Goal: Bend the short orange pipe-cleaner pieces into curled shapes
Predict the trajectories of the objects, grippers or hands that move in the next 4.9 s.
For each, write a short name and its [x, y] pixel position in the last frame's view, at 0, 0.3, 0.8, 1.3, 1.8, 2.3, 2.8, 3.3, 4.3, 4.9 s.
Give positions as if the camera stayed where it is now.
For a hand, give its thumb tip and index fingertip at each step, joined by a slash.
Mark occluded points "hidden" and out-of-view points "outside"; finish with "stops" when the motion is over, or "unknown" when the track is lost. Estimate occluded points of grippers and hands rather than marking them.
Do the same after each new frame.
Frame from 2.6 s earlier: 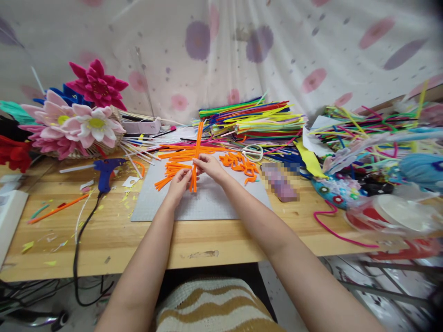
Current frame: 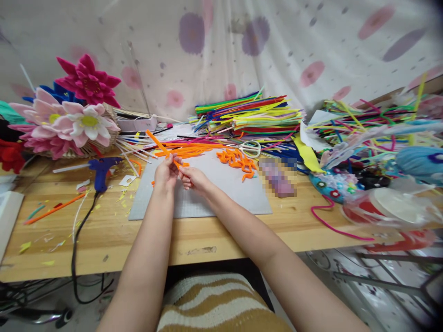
orange pipe-cleaner bundle with two long stems: [171, 158] [174, 157] [173, 159] [155, 161] [170, 163] [194, 163] [196, 163] [192, 163] [197, 169] [198, 166]
short orange pipe-cleaner piece: hidden hidden hidden [177, 169] [186, 169] [200, 169] [200, 168] [197, 170] [204, 162] [202, 176]
left hand: [172, 155]/[174, 155] [172, 152]/[175, 152] [183, 164]/[182, 168] [166, 166]/[164, 169] [175, 167]/[174, 170] [197, 172]/[194, 175] [198, 171]/[198, 174] [195, 170]/[195, 172] [200, 175]/[202, 179] [200, 172]/[191, 166]
right hand: [178, 166]/[181, 176] [179, 164]/[182, 175] [176, 167]/[179, 177] [185, 166]/[187, 166] [195, 167]/[195, 165] [204, 165]/[205, 157] [204, 164]/[207, 157] [199, 171]/[199, 161] [210, 158]/[214, 156] [198, 170]/[200, 167]

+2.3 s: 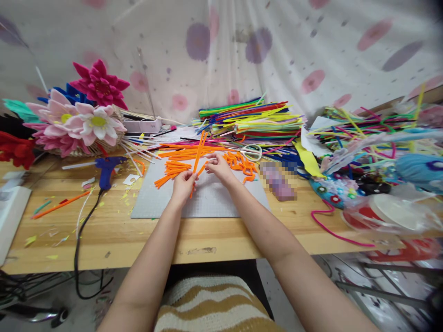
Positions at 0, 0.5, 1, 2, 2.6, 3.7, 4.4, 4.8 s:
left hand: [199, 173]/[196, 176] [201, 172]/[200, 175] [197, 171]/[198, 173] [202, 176]/[204, 179] [202, 173]/[193, 167] [203, 172]/[200, 173] [200, 164]/[196, 168] [192, 158]/[188, 165]
right hand: [207, 166]/[208, 159] [206, 165]/[210, 158] [201, 172]/[202, 163] [212, 159]/[216, 157] [200, 171]/[203, 168] [201, 165]/[202, 166] [201, 172]/[196, 175] [198, 175]/[194, 177]

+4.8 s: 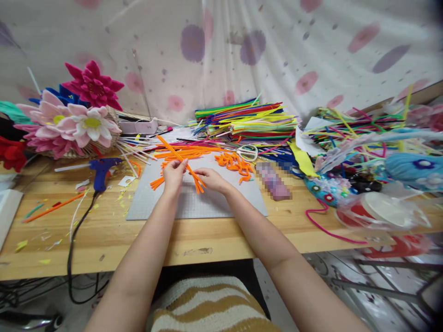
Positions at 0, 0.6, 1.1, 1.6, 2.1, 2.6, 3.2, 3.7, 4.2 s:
left hand: [188, 159]/[184, 166] [196, 161]/[195, 165] [197, 160]/[196, 164] [188, 156]/[192, 158] [188, 157]/[192, 157] [191, 164]/[190, 168] [188, 162]/[188, 168] [187, 163]/[190, 168] [189, 154]/[191, 159]
right hand: [194, 176]/[190, 178] [197, 165]/[198, 174] [193, 171]/[197, 176] [192, 176]/[192, 184] [192, 178]/[191, 183] [189, 178]/[189, 184] [187, 181]/[187, 191] [196, 170]/[194, 172] [191, 165]/[188, 167]

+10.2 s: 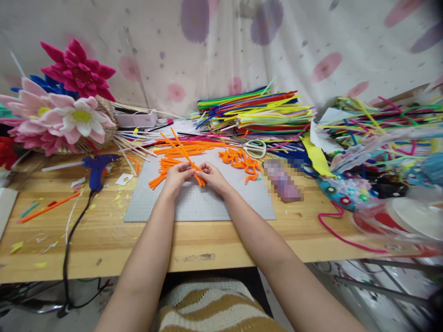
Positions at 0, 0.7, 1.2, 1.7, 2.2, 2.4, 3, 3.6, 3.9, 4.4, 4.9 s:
orange pipe-cleaner bundle with two long stems: [190, 162] [189, 162] [188, 160] [186, 157] [186, 144] [186, 140] [187, 146] [186, 155] [191, 153] [186, 154] [187, 158]
left hand: [197, 171]/[193, 164] [198, 163]/[200, 165] [196, 161]/[199, 162] [186, 145]/[187, 149] [180, 127]/[183, 127] [181, 122]/[180, 120] [181, 122]/[182, 122] [183, 136]/[180, 135] [186, 130]/[185, 132] [184, 135]/[180, 137] [184, 138]/[181, 141]
right hand: [195, 172]/[199, 171] [194, 171]/[197, 177] [188, 168]/[189, 173] [187, 164]/[187, 172] [190, 148]/[189, 157] [189, 140]/[188, 151] [189, 152]/[188, 161] [185, 162]/[186, 174] [192, 162]/[189, 167] [188, 161]/[192, 172] [189, 166]/[192, 177]

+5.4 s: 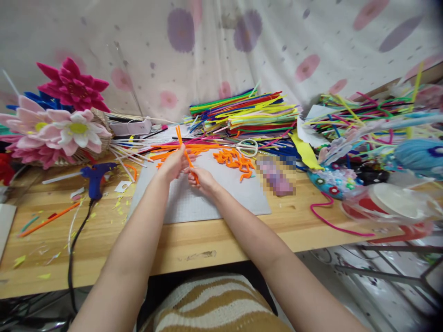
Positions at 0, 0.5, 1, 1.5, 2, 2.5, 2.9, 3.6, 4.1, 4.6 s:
orange pipe-cleaner bundle with two long stems: [188, 158] [192, 161] [197, 164] [194, 162] [194, 159] [192, 154] [191, 155] [191, 160] stops
left hand: [187, 146]/[191, 150] [193, 170]/[195, 175] [197, 169]/[196, 172] [194, 170]/[195, 172] [196, 167]/[196, 167] [194, 159]/[191, 163] [192, 161]/[192, 165] [197, 165]/[197, 166] [191, 165]/[192, 165] [191, 165]/[192, 166]
right hand: [189, 167]/[188, 172] [193, 164]/[197, 166] [194, 159]/[200, 164] [192, 168]/[195, 169] [193, 163]/[197, 165] [191, 156]/[194, 158] [190, 158]/[193, 156] [193, 160]/[195, 163] [191, 159]/[193, 159] [192, 158]/[195, 163]

